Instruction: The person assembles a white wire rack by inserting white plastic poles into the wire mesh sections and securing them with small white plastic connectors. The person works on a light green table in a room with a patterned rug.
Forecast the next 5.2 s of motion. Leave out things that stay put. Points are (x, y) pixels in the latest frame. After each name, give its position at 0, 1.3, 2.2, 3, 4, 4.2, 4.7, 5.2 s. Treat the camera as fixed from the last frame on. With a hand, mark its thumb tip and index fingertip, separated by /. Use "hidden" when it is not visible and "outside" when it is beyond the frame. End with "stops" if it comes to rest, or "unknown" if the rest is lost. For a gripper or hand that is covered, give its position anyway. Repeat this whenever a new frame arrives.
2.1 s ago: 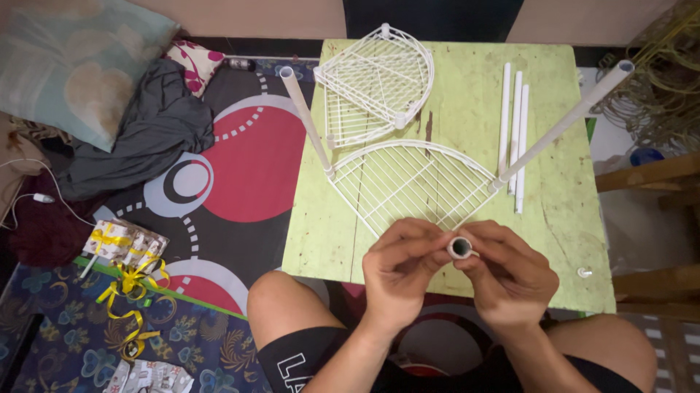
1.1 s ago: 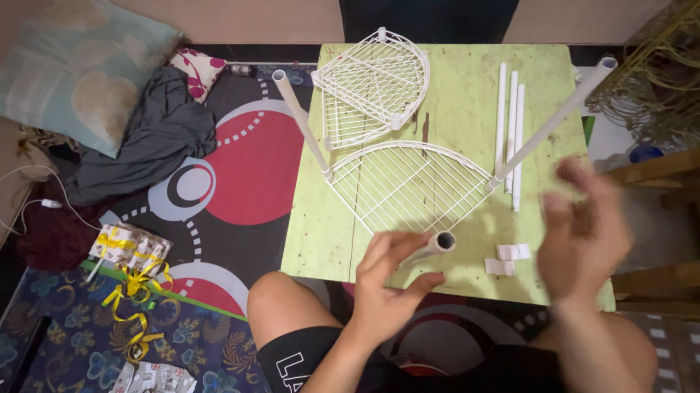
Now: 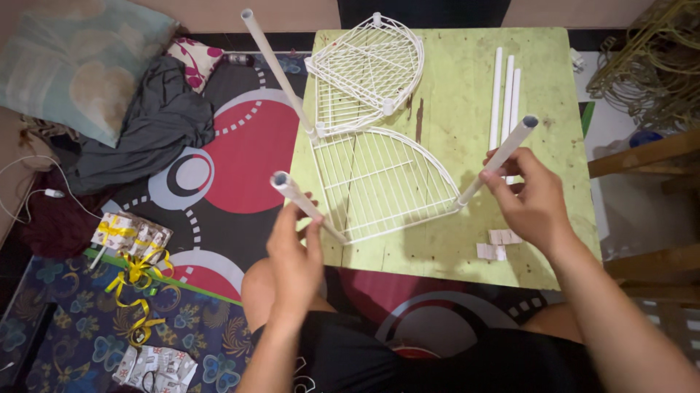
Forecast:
white wire corner shelf with three poles: (377, 183) (363, 187) stops
white plastic sleeve connector: (289, 189) (216, 183) (199, 187) (207, 184) (203, 189) (200, 190) (195, 190) (234, 188)
left hand: (317, 217)/(307, 199) (423, 246)/(420, 229) (425, 239)/(424, 227) (428, 242)/(428, 224) (416, 243)/(422, 225) (424, 243)/(424, 228) (423, 242)/(423, 227) (311, 228)/(290, 228)
right hand: (486, 175)/(492, 158) (429, 240)/(435, 230) (429, 242)/(433, 238) (437, 241)/(439, 223) (422, 245)/(432, 232) (425, 243)/(431, 236) (423, 243)/(431, 236) (383, 269)/(390, 262)

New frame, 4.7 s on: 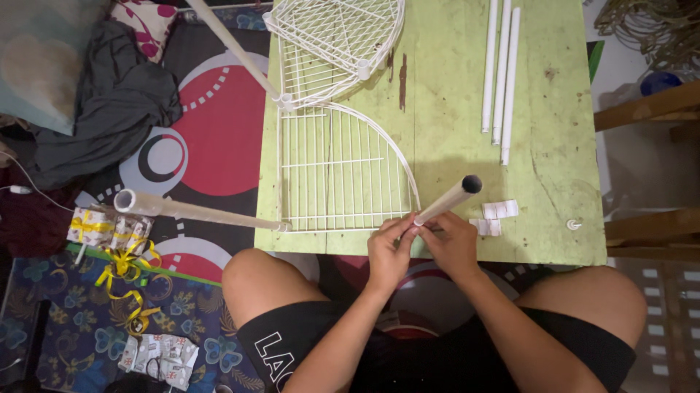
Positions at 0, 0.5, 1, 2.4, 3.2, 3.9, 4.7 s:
white plastic sleeve connector: (147, 204) (197, 193) (232, 181) (242, 231) (191, 200) (133, 193) (133, 193)
white plastic sleeve connector: (507, 209) (507, 209) (507, 209) (507, 209) (507, 209) (507, 209) (531, 203)
left hand: (417, 229)/(415, 212) (289, 227)/(267, 228) (268, 210)/(267, 198) (300, 255)/(291, 209) (300, 223)/(287, 215) (308, 228)/(291, 232) (414, 274)/(407, 266)
right hand: (418, 228)/(425, 219) (374, 262)/(381, 254) (292, 228)/(285, 210) (322, 255)/(315, 232) (416, 225)/(425, 207) (470, 238)/(474, 225) (534, 206)/(536, 196)

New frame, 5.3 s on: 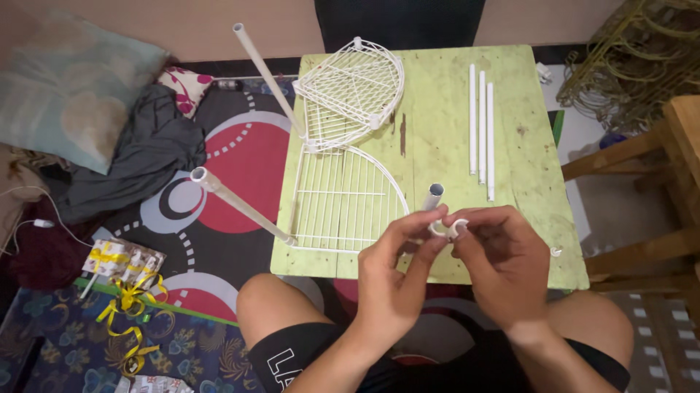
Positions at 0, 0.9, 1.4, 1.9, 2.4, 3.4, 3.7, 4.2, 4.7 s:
white plastic sleeve connector: (448, 228) (432, 191) (434, 192) (434, 193) (433, 196) (438, 207) stops
left hand: (438, 240)/(437, 209) (431, 205)/(422, 181) (423, 204)/(423, 178) (426, 204)/(428, 178) (428, 210)/(434, 176) (434, 222)/(438, 196) (435, 219)/(441, 194) (435, 212)/(440, 191) (428, 212)/(434, 199)
right hand: (462, 229)/(467, 220) (448, 196)/(448, 170) (450, 199)/(447, 181) (432, 208)/(442, 181) (427, 210)/(442, 181) (435, 222)/(446, 194) (436, 221)/(448, 197) (434, 221)/(445, 198) (431, 223)/(441, 202)

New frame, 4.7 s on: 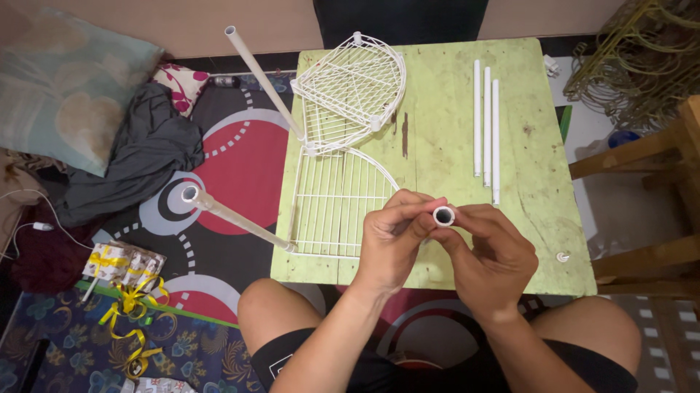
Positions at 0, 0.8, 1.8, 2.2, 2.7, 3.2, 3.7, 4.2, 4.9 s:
white wire corner shelf with three poles: (342, 204) (342, 206) (344, 209) (336, 221) (318, 249) (316, 261) (352, 252) (382, 244) (378, 219)
white plastic sleeve connector: (203, 201) (203, 201) (208, 197) (193, 203) (149, 251) (147, 220) (207, 128) (308, 75) (320, 74)
white plastic sleeve connector: (443, 217) (441, 218) (435, 237) (415, 277) (365, 360) outside (313, 346) (286, 308) (265, 283)
left hand: (434, 220)/(440, 206) (433, 220)/(441, 200) (329, 247)/(324, 258) (310, 261)/(310, 271) (280, 284)/(283, 286) (266, 285)/(276, 287) (286, 242)/(293, 248) (325, 209)/(329, 215) (333, 199)/(329, 197)
right hand: (437, 231)/(448, 210) (435, 233)/(448, 207) (407, 263)/(405, 251) (391, 292)/(391, 285) (357, 352)/(347, 338) (345, 385)/(332, 365) (415, 228)/(419, 202) (447, 209)/(449, 214) (445, 202)/(447, 211)

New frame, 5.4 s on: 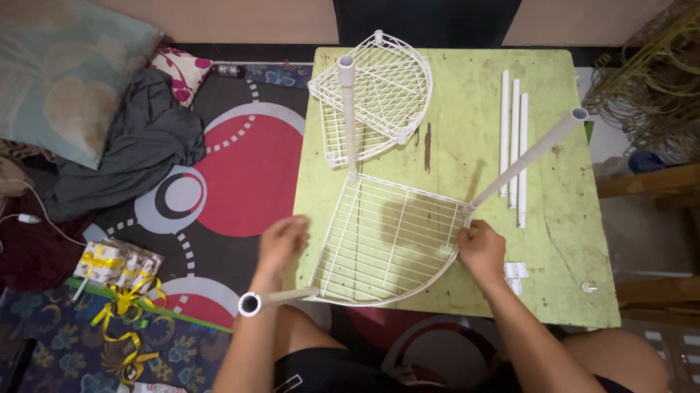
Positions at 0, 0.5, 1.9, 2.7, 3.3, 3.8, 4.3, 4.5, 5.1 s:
white wire corner shelf with three poles: (392, 238) (401, 253) (379, 259) stops
white plastic sleeve connector: (347, 75) (353, 76) (430, 64) stops
white plastic sleeve connector: (264, 301) (258, 299) (207, 161) stops
white plastic sleeve connector: (515, 286) (515, 286) (515, 286) (508, 300) (530, 327) (545, 312) (567, 290) (562, 276) (547, 255)
left hand: (299, 226)/(301, 221) (321, 295)/(317, 290) (304, 257)/(287, 251) (404, 306)/(407, 298) (532, 359)/(532, 320) (538, 334)/(549, 301) (550, 311)/(563, 279) (540, 293)/(548, 264) (514, 274)/(506, 222)
right hand: (464, 228)/(470, 224) (464, 239)/(477, 228) (504, 301)/(511, 292) (509, 305)/(515, 298) (518, 333)/(529, 317) (544, 324)/(550, 288) (564, 304)/(576, 270) (565, 288)/(583, 259) (560, 272)/(581, 241)

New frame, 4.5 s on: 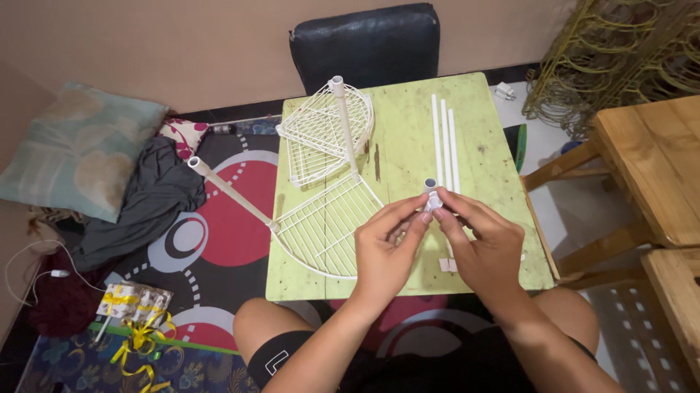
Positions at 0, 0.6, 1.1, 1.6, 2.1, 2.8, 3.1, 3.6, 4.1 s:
white plastic sleeve connector: (433, 202) (432, 196) (423, 188) (425, 188) (425, 193) (429, 197) (431, 199) (434, 203) (438, 204)
left hand: (425, 217)/(426, 197) (416, 214)/(407, 182) (417, 199)/(418, 179) (416, 195)/(419, 178) (415, 194)/(422, 179) (418, 190)/(436, 186) (420, 193)/(434, 190) (422, 196)/(434, 196) (425, 195)/(435, 196)
right hand: (440, 211)/(443, 188) (442, 205)/(449, 182) (439, 197)/(434, 177) (435, 196)/(433, 179) (426, 205)/(430, 180) (426, 198)/(434, 180) (428, 201)/(435, 183) stops

